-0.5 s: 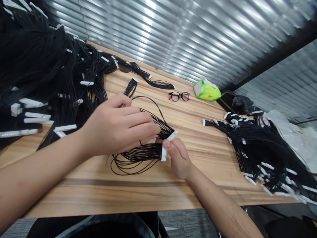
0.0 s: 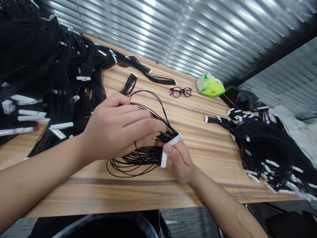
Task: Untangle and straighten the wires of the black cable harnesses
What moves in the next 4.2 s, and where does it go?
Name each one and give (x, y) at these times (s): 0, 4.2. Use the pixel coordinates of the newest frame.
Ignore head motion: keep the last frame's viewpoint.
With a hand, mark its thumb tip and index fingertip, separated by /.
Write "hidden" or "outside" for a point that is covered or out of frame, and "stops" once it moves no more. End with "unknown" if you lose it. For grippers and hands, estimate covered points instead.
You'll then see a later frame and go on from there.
black cable harness with white connectors: (134, 151) (149, 120)
left hand: (156, 131)/(161, 127) (148, 161)/(154, 155)
right hand: (167, 145)/(156, 154) (183, 142)/(169, 147)

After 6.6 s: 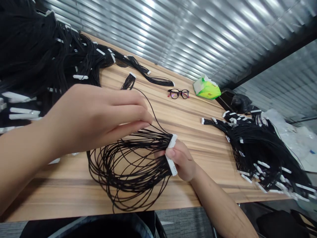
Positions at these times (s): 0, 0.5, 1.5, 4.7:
black cable harness with white connectors: (126, 165) (128, 167) (126, 142) hidden
left hand: (145, 123)/(147, 123) (151, 129)/(160, 131) (113, 36)/(124, 89) unknown
right hand: (166, 147)/(160, 163) (166, 149)/(162, 164) (155, 140)/(162, 153) unknown

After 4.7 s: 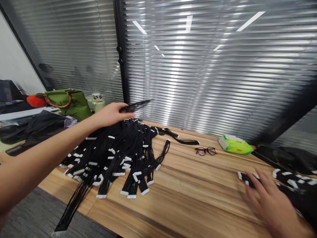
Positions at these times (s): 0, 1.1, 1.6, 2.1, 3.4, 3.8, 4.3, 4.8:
black cable harness with white connectors: (130, 108) (201, 162) (185, 166) (185, 163) (188, 171) (183, 166) (201, 167) (198, 168)
left hand: (134, 115)/(129, 116) (204, 170)/(202, 167) (198, 179)/(204, 190) (204, 177)/(200, 178) (190, 189)/(205, 203) (194, 183)/(203, 187) (191, 180)/(196, 183) (191, 185)/(193, 186)

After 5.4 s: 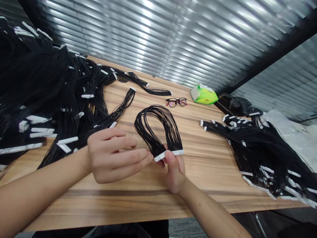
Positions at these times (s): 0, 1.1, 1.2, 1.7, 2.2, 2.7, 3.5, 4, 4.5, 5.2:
black cable harness with white connectors: (159, 127) (172, 122) (170, 123) (171, 122) (172, 124) (183, 120) (171, 125) (167, 126) (164, 127) (164, 128)
left hand: (138, 148)/(149, 156) (147, 147)/(158, 145) (147, 148)/(156, 149) (150, 149)/(136, 150) (153, 144)/(157, 139) (148, 159)/(129, 158) (146, 150)/(158, 150) (147, 149)/(159, 152) (154, 150)/(148, 150) (155, 151)/(151, 151)
right hand: (164, 150)/(161, 160) (172, 152)/(164, 152) (170, 153)/(162, 155) (176, 147)/(169, 153) (178, 147)/(167, 149) (187, 148)/(178, 145) (175, 155)/(161, 153) (172, 151)/(164, 157) (171, 152)/(164, 162) (167, 153)/(163, 163)

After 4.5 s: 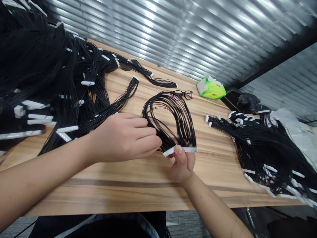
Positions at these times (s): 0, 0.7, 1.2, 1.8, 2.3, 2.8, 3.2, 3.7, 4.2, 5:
black cable harness with white connectors: (169, 119) (169, 120) (187, 114) (177, 119) (175, 120) (169, 119) (180, 117) (171, 120) (164, 122) (143, 142)
left hand: (158, 144)/(152, 143) (159, 144)/(154, 144) (153, 159)/(136, 152) (149, 146)/(166, 145) (151, 146)/(161, 148) (158, 145)/(152, 145) (146, 150)/(131, 153) (140, 112)/(134, 120) (154, 122)/(154, 122) (162, 148)/(163, 154)
right hand: (175, 146)/(167, 156) (171, 147)/(166, 157) (193, 139)/(181, 145) (178, 151)/(165, 148) (179, 151)/(167, 149) (169, 152)/(164, 158) (186, 144)/(174, 142) (176, 151)/(165, 157) (174, 152)/(161, 155) (167, 168)/(158, 177)

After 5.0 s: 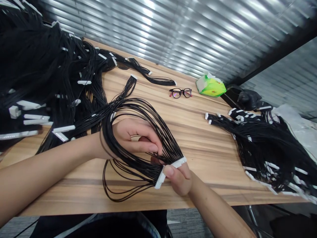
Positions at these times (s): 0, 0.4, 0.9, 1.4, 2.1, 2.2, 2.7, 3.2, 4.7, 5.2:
black cable harness with white connectors: (139, 140) (145, 132) (175, 116) (173, 117) (171, 119) (171, 119) (166, 118) (176, 115) (170, 116) (174, 117)
left hand: (158, 147)/(160, 153) (157, 133)/(160, 134) (149, 125)/(146, 123) (155, 143)/(162, 146) (149, 143)/(160, 149) (152, 146)/(159, 149) (155, 155)/(142, 151) (152, 135)/(151, 137) (156, 157)/(140, 150) (150, 143)/(154, 143)

